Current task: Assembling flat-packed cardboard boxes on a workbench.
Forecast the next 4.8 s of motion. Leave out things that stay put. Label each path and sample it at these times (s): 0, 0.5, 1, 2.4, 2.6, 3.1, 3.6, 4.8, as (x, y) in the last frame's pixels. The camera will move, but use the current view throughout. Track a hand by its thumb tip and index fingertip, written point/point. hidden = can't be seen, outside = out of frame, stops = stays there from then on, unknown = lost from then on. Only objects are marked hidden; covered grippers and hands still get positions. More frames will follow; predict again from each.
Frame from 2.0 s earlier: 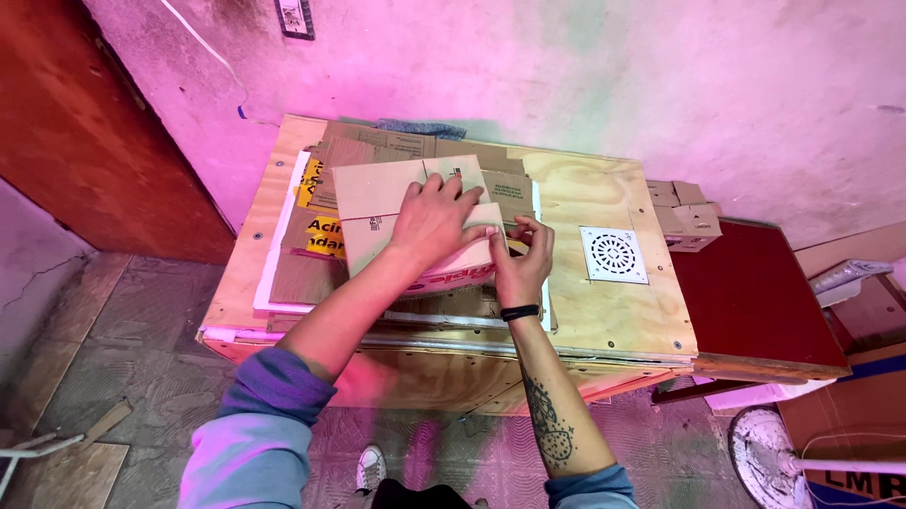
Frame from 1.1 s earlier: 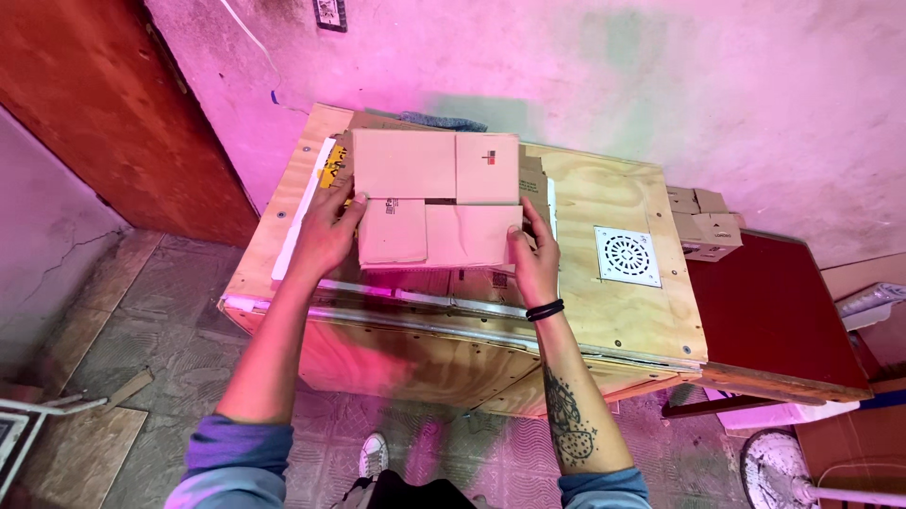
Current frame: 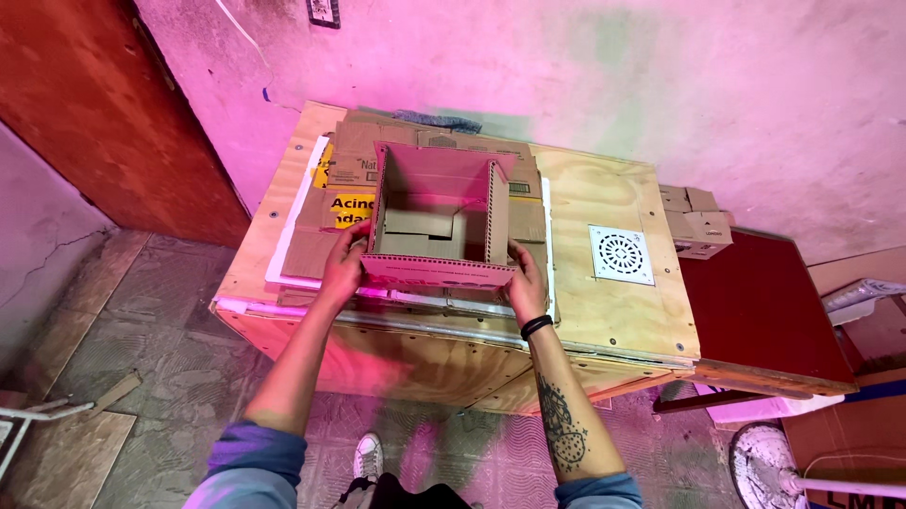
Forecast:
small cardboard box with red print and dashed flap edges: (440, 219) (443, 225) (450, 226) (461, 229) (462, 229) (463, 224) (463, 234) (462, 236)
left hand: (364, 242)/(369, 217) (407, 200)/(375, 158) (388, 212)/(375, 166) (409, 205)/(389, 159) (410, 180)/(408, 158) (421, 191)/(431, 159) (434, 226)/(422, 199) (504, 281)/(502, 245)
right hand: (507, 263)/(503, 240) (483, 240)/(521, 206) (555, 238)/(571, 213) (480, 288)/(495, 262) (482, 290)/(496, 263) (480, 288)/(496, 263) (479, 288)/(493, 265) (526, 284)/(524, 276)

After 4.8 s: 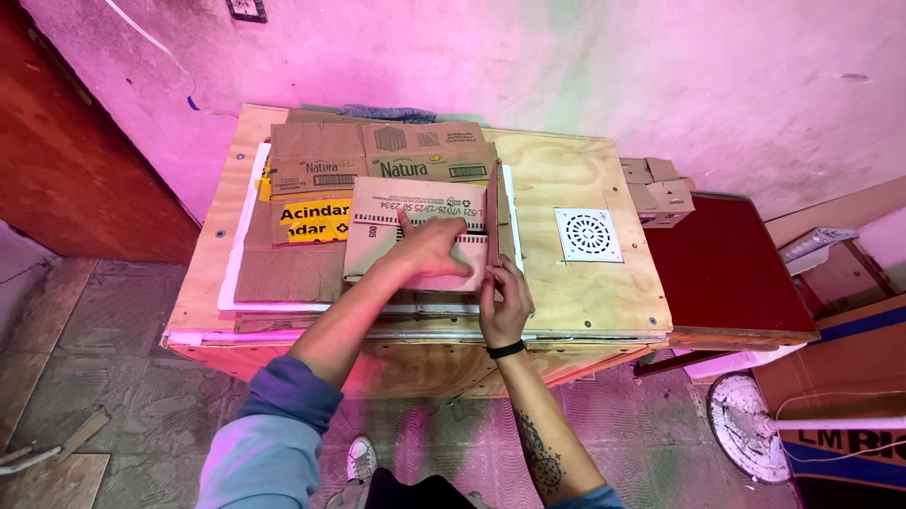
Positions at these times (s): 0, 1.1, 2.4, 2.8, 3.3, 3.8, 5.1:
small cardboard box with red print and dashed flap edges: (422, 233) (410, 234) (410, 227) (492, 255) (695, 326) (771, 309) (673, 178)
left hand: (470, 275)/(465, 238) (463, 278)/(470, 259) (358, 262)/(337, 234) (436, 300)/(412, 256) (607, 339)/(598, 294) (693, 328)/(676, 296) (612, 212)/(597, 198)
right hand: (493, 276)/(490, 268) (462, 282)/(473, 238) (460, 254)/(483, 232) (537, 294)/(561, 269) (712, 383)/(743, 370) (781, 365)/(809, 356) (685, 217)/(693, 198)

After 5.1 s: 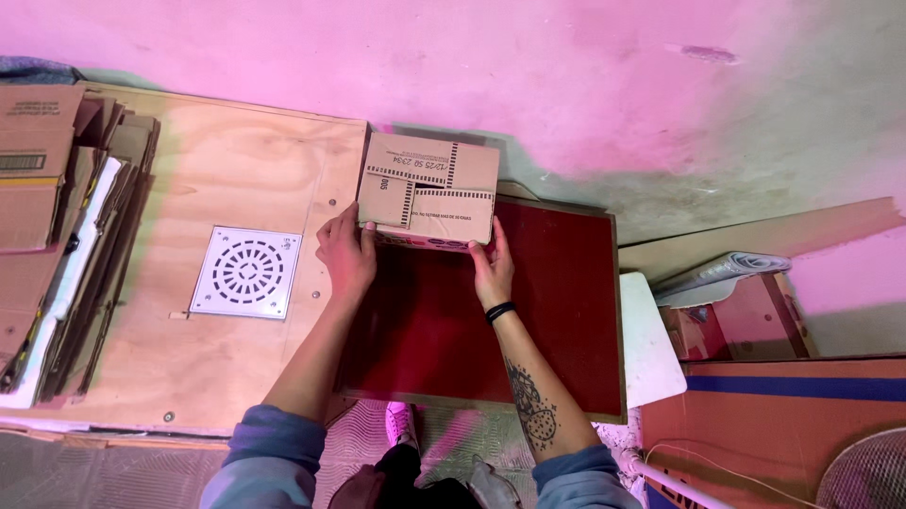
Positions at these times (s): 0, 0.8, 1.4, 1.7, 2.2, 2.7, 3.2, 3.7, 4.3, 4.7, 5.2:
Natura cardboard box with yellow tape: (31, 167) (31, 167) (31, 167) (31, 167) (31, 167) (31, 167) (31, 167) (1, 159) outside outside outside
left hand: (373, 225)/(358, 203) (379, 217)/(356, 193) (379, 354)/(384, 339) (293, 422)/(296, 400) (56, 450)/(60, 426) outside outside outside outside outside outside
right hand: (468, 243)/(492, 214) (471, 232)/(496, 209) (437, 347)/(440, 325) (364, 417)/(363, 394) (193, 438)/(185, 410) (27, 360)/(29, 334) (27, 257)/(23, 217) (51, 235)/(55, 213) outside outside outside

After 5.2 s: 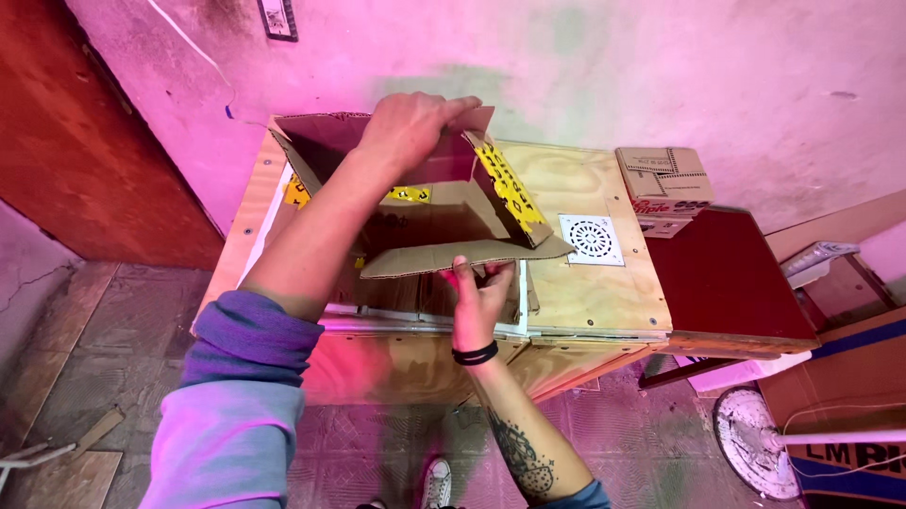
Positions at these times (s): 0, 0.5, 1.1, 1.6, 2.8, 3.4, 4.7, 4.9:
Natura cardboard box with yellow tape: (418, 198) (433, 186) (428, 182) (435, 183) (444, 186) (438, 194) (429, 201) (425, 199)
left hand: (436, 115)/(476, 98) (452, 136)/(474, 128) (351, 155)/(303, 95) (349, 135)/(367, 117) (341, 104)/(355, 93) (389, 156)/(344, 78) (489, 227)/(479, 198) (480, 226)/(482, 196)
right hand: (462, 258)/(484, 264) (518, 251)/(542, 259) (518, 239)/(555, 222) (522, 227)/(547, 203) (507, 222)/(549, 215) (494, 225)/(565, 207) (485, 235)/(508, 213) (479, 235)/(496, 209)

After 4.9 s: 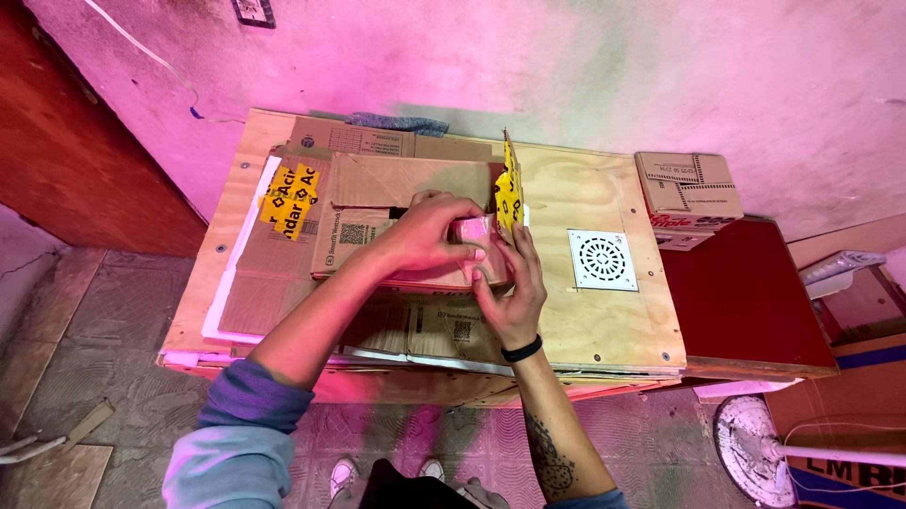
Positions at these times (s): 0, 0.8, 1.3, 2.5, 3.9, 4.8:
Natura cardboard box with yellow tape: (416, 223) (418, 221) (415, 223) (430, 239) (420, 234) (425, 233)
left hand: (478, 258)/(482, 222) (488, 243)/(494, 193) (325, 205)/(309, 202) (327, 245)/(330, 228) (317, 194)/(342, 156) (353, 178)/(349, 156)
right hand: (477, 268)/(497, 240) (481, 255)/(537, 212) (510, 239)/(520, 210) (523, 268)/(519, 254) (490, 292)/(502, 279) (491, 291)/(501, 262)

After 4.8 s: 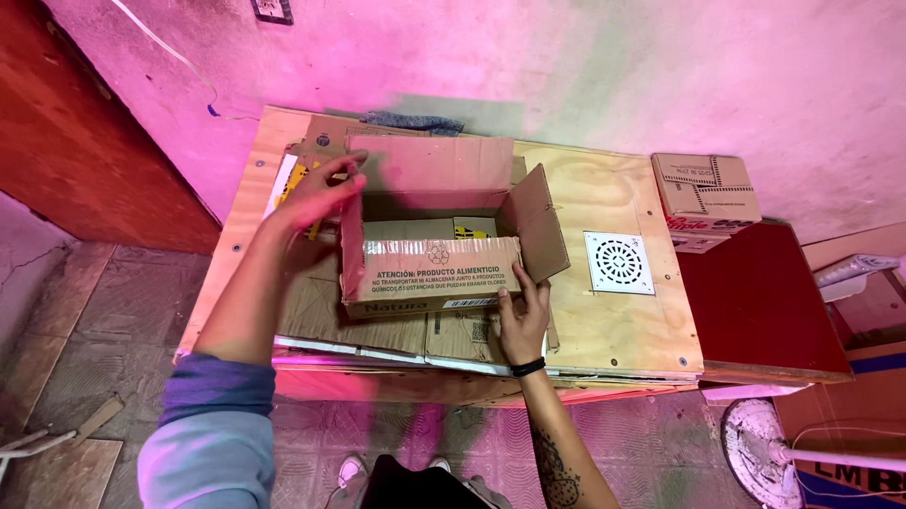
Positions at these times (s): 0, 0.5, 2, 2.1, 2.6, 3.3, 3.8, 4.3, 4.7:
Natura cardboard box with yellow tape: (439, 233) (432, 239) (432, 250) (433, 248) (434, 240) (432, 243) (431, 242) (475, 261) (631, 324)
left hand: (369, 177)/(363, 155) (379, 214)/(339, 164) (488, 283)/(482, 252) (488, 287)/(487, 261) (492, 286)/(488, 266) (433, 247)/(421, 215) (358, 268)/(340, 232) (398, 287)/(382, 260) (554, 357)/(540, 322)
right hand: (505, 292)/(515, 263) (496, 289)/(545, 264) (496, 298)/(510, 277) (497, 297)/(517, 271) (496, 289)/(506, 274) (493, 278)/(528, 250) (509, 281)/(527, 260) (555, 305)/(572, 281) (705, 383)/(715, 359)

